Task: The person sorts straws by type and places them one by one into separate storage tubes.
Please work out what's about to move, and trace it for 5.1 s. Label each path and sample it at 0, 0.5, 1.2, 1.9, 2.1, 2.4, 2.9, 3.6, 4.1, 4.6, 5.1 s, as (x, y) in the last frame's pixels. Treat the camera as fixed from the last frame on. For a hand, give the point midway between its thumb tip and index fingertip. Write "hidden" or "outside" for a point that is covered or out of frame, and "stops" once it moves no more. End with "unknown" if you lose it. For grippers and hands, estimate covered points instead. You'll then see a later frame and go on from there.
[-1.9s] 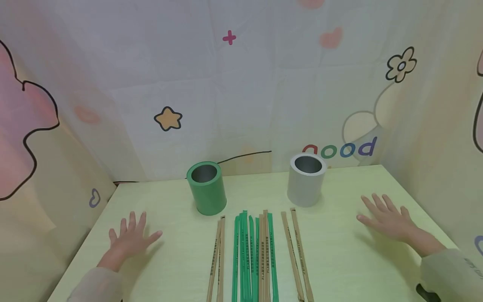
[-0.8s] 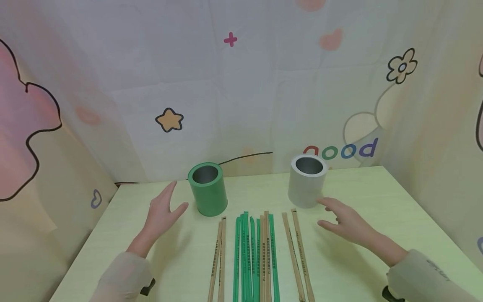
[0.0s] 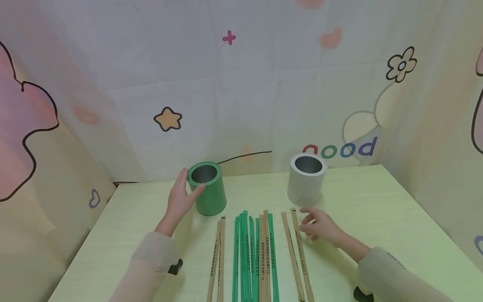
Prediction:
brown paper-wrapped straw: (302, 256) (302, 256) (301, 255) (303, 255) (304, 255) (305, 254) (298, 231) (263, 166) (242, 138) (223, 160) (212, 174)
right hand: (298, 213) (294, 217) (292, 219) (295, 218) (295, 218) (296, 217) (291, 194) (267, 143) (251, 126) (238, 142) (223, 156)

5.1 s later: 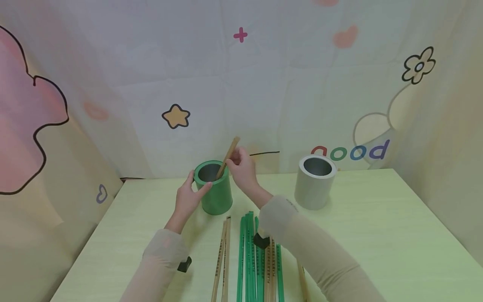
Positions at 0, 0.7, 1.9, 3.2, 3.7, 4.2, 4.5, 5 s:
brown paper-wrapped straw: (301, 272) (301, 272) (301, 272) (301, 260) (311, 260) (313, 259) (310, 252) (297, 231)
right hand: (231, 156) (234, 171) (279, 203) (291, 223) (293, 223) (293, 221) (292, 213) (286, 194)

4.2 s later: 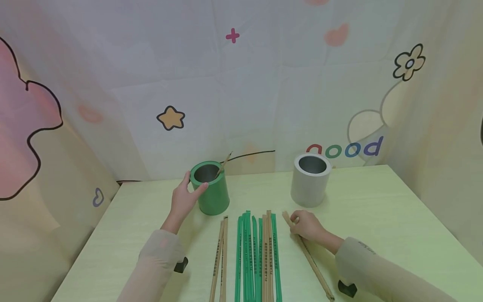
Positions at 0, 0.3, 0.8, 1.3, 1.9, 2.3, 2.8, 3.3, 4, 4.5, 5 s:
brown paper-wrapped straw: (309, 256) (306, 249) (292, 228) (275, 197) (260, 159) (250, 148) (236, 153) (220, 170) (217, 175) stops
right hand: (290, 220) (289, 211) (281, 192) (272, 166) (267, 136) (262, 131) (250, 138) (235, 152) (238, 163) (247, 167) (257, 180)

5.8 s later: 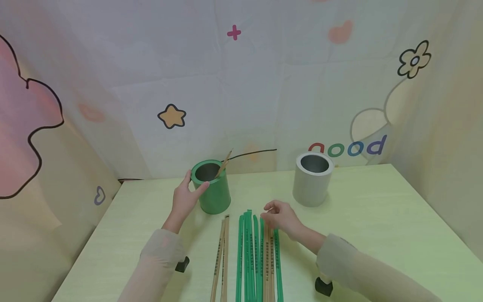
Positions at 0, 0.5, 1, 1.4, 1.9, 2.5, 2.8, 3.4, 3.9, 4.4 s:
brown paper-wrapped straw: (272, 257) (271, 257) (275, 257) (274, 257) (273, 257) (276, 257) (276, 257) (277, 258) (284, 259) (284, 255)
green paper-wrapped straw: (278, 258) (278, 258) (280, 259) (284, 260) (283, 259) (286, 260) (287, 260) (288, 261) (294, 261) (294, 260)
right hand: (264, 208) (266, 218) (270, 222) (272, 221) (270, 221) (271, 218) stops

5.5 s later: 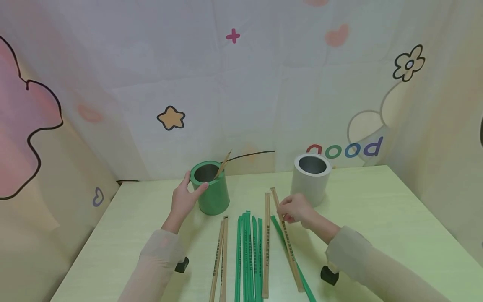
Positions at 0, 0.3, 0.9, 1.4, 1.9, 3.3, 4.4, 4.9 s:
brown paper-wrapped straw: (287, 240) (288, 235) (272, 205) (252, 164) (247, 147) (218, 173) stops
right hand: (279, 207) (278, 203) (271, 177) (264, 145) (261, 136) (230, 163) (248, 189) (257, 204)

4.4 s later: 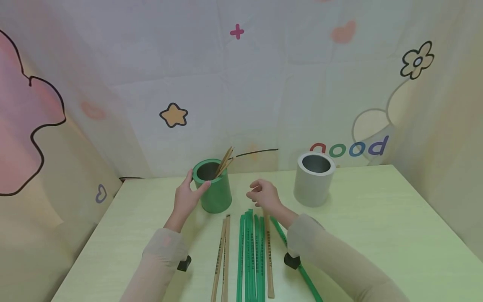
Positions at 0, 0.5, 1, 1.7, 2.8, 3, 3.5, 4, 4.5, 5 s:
brown paper-wrapped straw: (269, 252) (269, 252) (269, 252) (268, 252) (272, 253) (272, 253) (274, 254) (277, 253) (273, 234) (259, 201)
right hand: (250, 188) (260, 202) (264, 211) (265, 213) (267, 210) (266, 215) (266, 218) (267, 215) (265, 201) (256, 175)

